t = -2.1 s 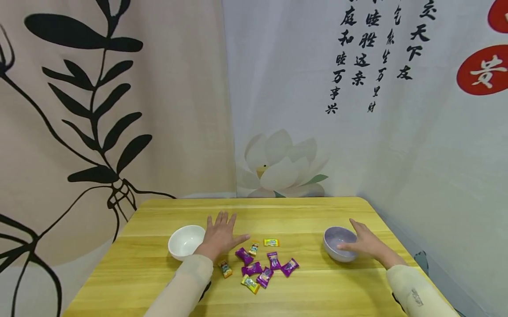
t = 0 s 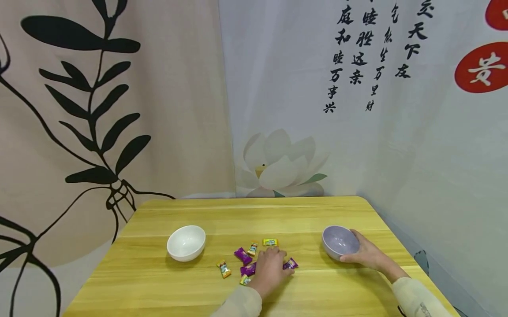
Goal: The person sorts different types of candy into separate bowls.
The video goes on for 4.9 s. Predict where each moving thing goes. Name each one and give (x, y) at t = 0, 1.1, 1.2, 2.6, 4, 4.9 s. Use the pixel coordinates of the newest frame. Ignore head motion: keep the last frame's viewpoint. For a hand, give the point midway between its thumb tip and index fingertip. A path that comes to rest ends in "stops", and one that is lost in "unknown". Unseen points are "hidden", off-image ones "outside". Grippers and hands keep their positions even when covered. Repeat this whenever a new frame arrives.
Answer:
purple wrapped candy: (291, 264) (294, 265) (294, 262) (326, 234) (339, 249) (339, 249)
left hand: (285, 264) (286, 267) (288, 264) (320, 237) (299, 230) (266, 251)

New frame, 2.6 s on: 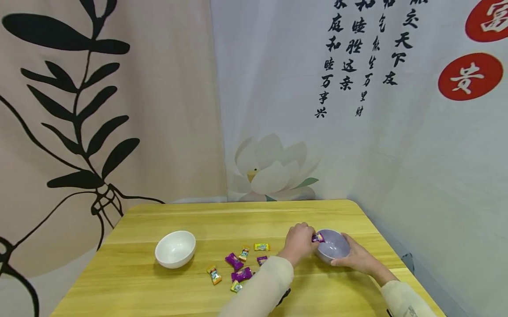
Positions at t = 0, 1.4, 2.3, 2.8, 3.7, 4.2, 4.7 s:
purple wrapped candy: (317, 238) (331, 253) stops
purple wrapped candy: (262, 261) (262, 261) (262, 261) (267, 266) (268, 258) (282, 250) (302, 241)
left hand: (311, 241) (291, 234) (258, 256) (263, 262) (261, 260) (275, 251) (295, 242)

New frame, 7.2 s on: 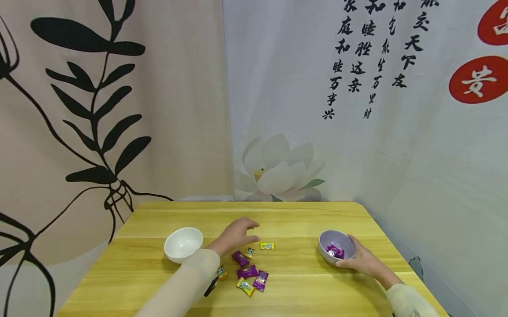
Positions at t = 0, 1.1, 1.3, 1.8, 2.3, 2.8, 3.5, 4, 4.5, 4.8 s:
purple wrapped candy: (240, 259) (242, 259) (242, 259) (241, 260) (241, 257) (251, 250) (283, 237) (300, 237) (323, 237) (332, 238)
left hand: (255, 232) (238, 257) (237, 259) (235, 261) (235, 259) (245, 251) (277, 239) (292, 238) (316, 239) (326, 238)

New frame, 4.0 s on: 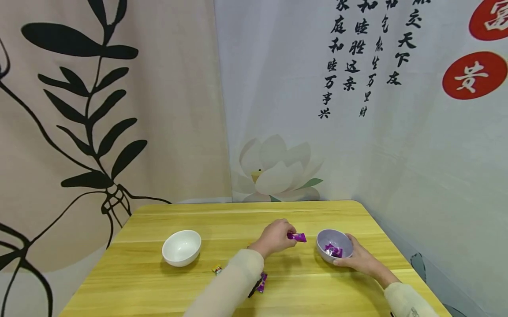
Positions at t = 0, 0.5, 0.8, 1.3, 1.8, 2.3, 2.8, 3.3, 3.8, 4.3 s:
purple wrapped candy: (298, 237) (321, 236) (330, 237) (328, 248) stops
left hand: (290, 238) (314, 238) (324, 237) (308, 233) (271, 236) (245, 259) (242, 271) stops

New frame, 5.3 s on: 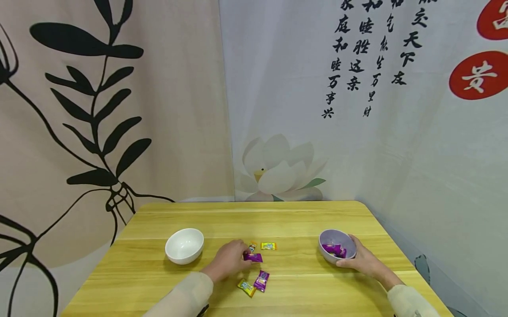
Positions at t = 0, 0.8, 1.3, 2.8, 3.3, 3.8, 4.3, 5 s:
purple wrapped candy: (253, 257) (276, 242) (302, 235) (333, 249) (333, 249) (333, 249) hidden hidden
left hand: (246, 259) (269, 245) (295, 238) (308, 232) (282, 238) (264, 262) (258, 283) (256, 277)

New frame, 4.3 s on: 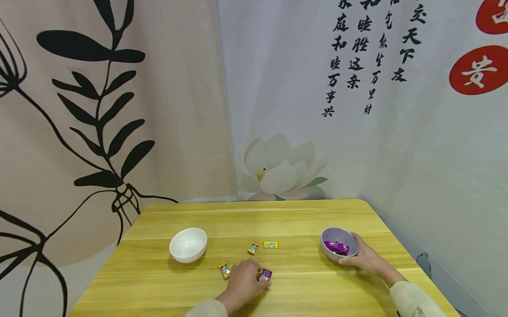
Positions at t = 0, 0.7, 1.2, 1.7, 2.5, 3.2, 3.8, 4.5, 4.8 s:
purple wrapped candy: (264, 276) (265, 273) (264, 269) (269, 264) (292, 246) (320, 234) (336, 246) stops
left hand: (261, 280) (259, 274) (258, 272) (265, 267) (286, 248) (314, 236) (332, 235) (289, 220) (261, 216)

